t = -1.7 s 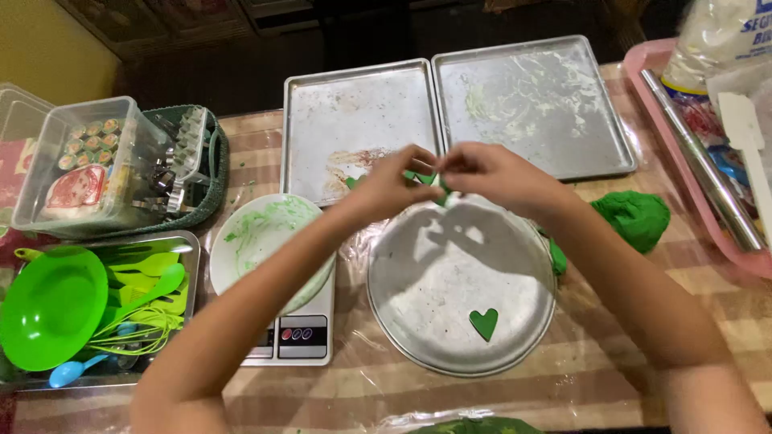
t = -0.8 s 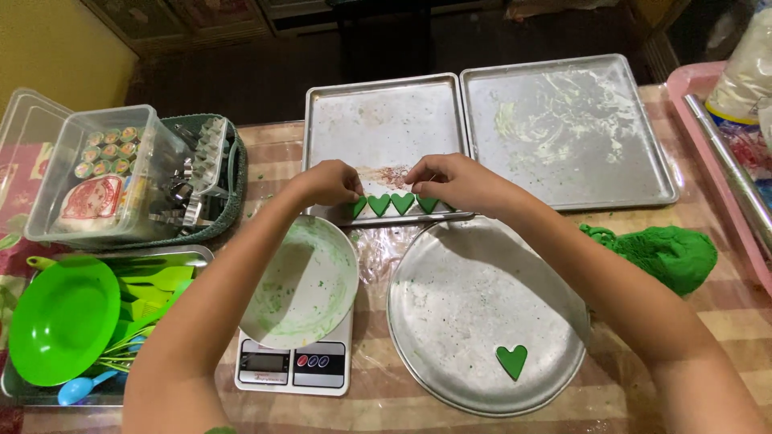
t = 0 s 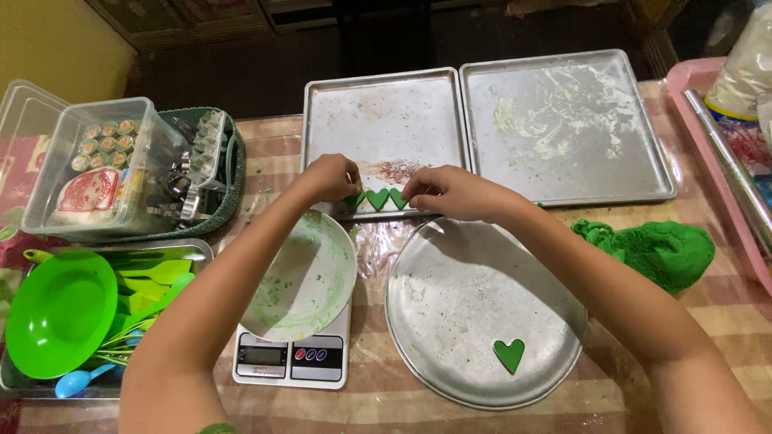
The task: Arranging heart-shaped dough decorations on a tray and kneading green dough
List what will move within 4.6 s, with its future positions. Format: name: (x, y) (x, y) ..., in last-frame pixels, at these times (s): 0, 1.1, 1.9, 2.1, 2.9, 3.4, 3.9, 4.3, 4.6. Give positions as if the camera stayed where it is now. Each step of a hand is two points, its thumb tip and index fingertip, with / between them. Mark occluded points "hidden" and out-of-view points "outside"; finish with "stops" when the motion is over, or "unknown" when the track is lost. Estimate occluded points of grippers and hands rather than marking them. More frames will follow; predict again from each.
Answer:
green dough heart: (509, 354) (509, 354) (511, 359) (511, 358) (514, 364) (501, 323) (490, 328) (477, 307) (476, 309)
left hand: (362, 192)/(358, 190) (360, 190)/(356, 188) (495, 358)/(498, 338) (497, 355)/(493, 347) (502, 364)/(498, 348) (504, 337)/(497, 299) (473, 317)/(491, 297) (457, 296)/(484, 281) (458, 299)/(483, 282)
right hand: (413, 201)/(405, 200) (428, 204)/(418, 203) (526, 353)/(511, 333) (523, 349)/(518, 345) (528, 361)/(519, 354) (509, 315)/(498, 298) (507, 325)/(493, 317) (517, 319)/(489, 323) (524, 315)/(486, 319)

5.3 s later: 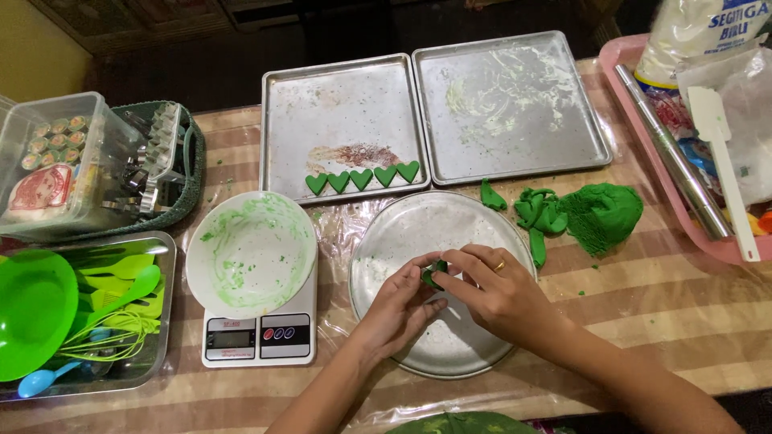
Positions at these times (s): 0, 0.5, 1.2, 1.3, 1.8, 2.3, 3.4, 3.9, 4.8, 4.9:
green dough heart: (433, 274) (442, 287) (444, 294) (445, 295) (447, 287) (446, 292) (290, 172) stops
left hand: (417, 265)/(443, 253) (429, 272)/(443, 273) (433, 288)/(434, 274) (433, 290)/(434, 275) (431, 279)/(433, 261) (440, 295)/(442, 284) (284, 175)/(286, 170) (285, 179)/(287, 176) (288, 184)/(293, 177) (289, 185)/(293, 177)
right hand: (466, 267)/(433, 276) (454, 280)/(440, 270) (447, 281)/(443, 280) (446, 280)/(442, 276) (463, 268)/(456, 259) (450, 289)/(450, 282) (294, 169)/(297, 169) (297, 175)/(300, 176) (313, 172)/(307, 173) (314, 173)/(307, 173)

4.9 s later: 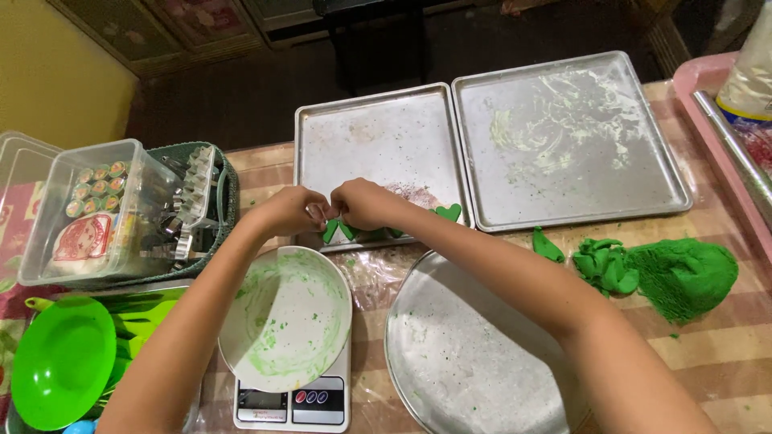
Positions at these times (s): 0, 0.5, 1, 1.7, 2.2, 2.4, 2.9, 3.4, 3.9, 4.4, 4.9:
left hand: (322, 230)/(326, 220) (325, 227)/(328, 219) (276, 209)/(279, 196) (309, 218)/(300, 209) (319, 219)/(327, 214) (329, 222)/(327, 215) (317, 221)/(321, 217) (317, 223)/(321, 219) (341, 217)/(346, 211) (352, 220)/(347, 214) (344, 219)/(345, 214)
right hand: (348, 217)/(341, 218) (344, 219)/(340, 217) (458, 242)/(452, 231) (490, 222)/(482, 199) (420, 213)/(410, 202) (369, 207)/(363, 206) (339, 215)/(340, 216) (332, 214)/(335, 214) (375, 205)/(374, 207) (367, 213)/(367, 211) (359, 212)/(357, 210)

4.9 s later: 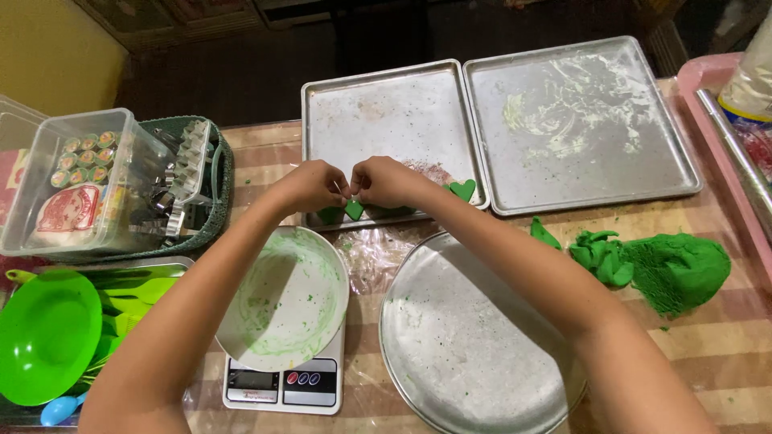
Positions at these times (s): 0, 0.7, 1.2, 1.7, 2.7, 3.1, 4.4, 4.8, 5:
left hand: (344, 203)/(345, 199) (343, 198)/(346, 195) (374, 199)/(381, 197) (376, 199)/(376, 196) (375, 197)/(376, 193) (393, 196)/(401, 192) (409, 190)/(417, 186) (422, 194)/(429, 190) (422, 195)/(427, 191)
right hand: (360, 197)/(358, 195) (364, 194)/(360, 193) (407, 186)/(399, 190) (394, 194)/(395, 195) (401, 185)/(399, 186) (427, 190)/(425, 191) (448, 178)/(444, 181) (467, 180)/(463, 181) (465, 182)/(462, 185)

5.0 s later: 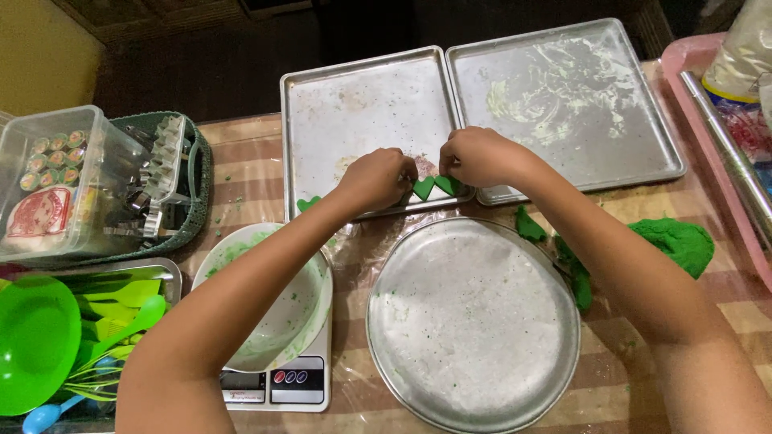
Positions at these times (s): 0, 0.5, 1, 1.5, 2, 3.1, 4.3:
green dough scraps: (573, 268) (573, 268) (573, 268) (573, 268) (573, 268) (554, 311) (611, 358)
left hand: (405, 186)/(410, 182) (411, 188)/(417, 187) (411, 187)/(419, 180) (331, 168)/(337, 165) (321, 189)/(329, 181) (295, 420)/(278, 388) outside
right hand: (449, 172)/(447, 175) (458, 179)/(454, 177) (460, 181)/(456, 177) (455, 166)/(449, 165) (486, 154)/(469, 147) (538, 252)/(533, 244) (580, 238)/(601, 273)

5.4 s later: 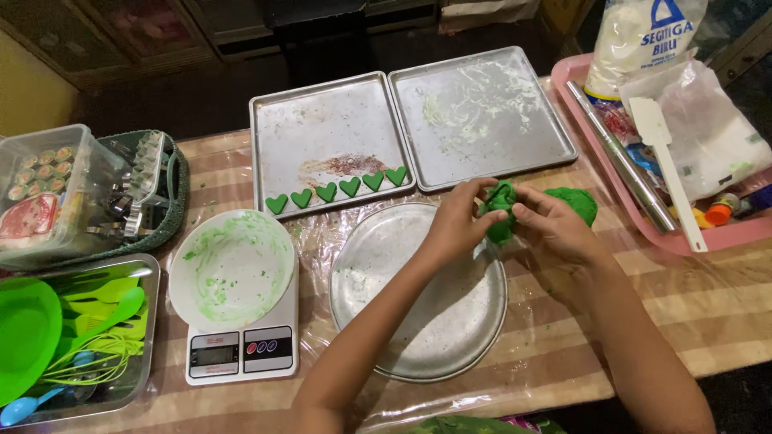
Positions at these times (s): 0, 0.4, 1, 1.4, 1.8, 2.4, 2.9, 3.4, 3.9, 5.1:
green dough scraps: (499, 211) (488, 225) (486, 229) (504, 214) (483, 233) (466, 279) (250, 284) (231, 282) stops
metal heart cookie cutter: hidden (475, 209) (382, 232) (324, 246) stops
white plastic spatula: (665, 160) (665, 160) (665, 160) (665, 160) (665, 160) (665, 160) (665, 160) (656, 146) (651, 154) (576, 229)
left hand: (504, 214)/(493, 183) (476, 207)/(483, 194) (328, 258)/(328, 238) (379, 262)/(380, 237) (442, 274)/(452, 254) (425, 253)/(445, 204) (228, 236)/(241, 272) (299, 229)/(296, 216) (498, 267)/(496, 259) (551, 226)/(538, 196)
right hand: (513, 209)/(504, 193) (494, 218)/(484, 202) (476, 237)/(475, 217) (498, 209)/(507, 200) (467, 237)/(465, 221) (459, 257)/(458, 267) (524, 199)/(525, 176) (634, 174)/(645, 169) (652, 168)/(665, 150) (578, 238)/(582, 242)

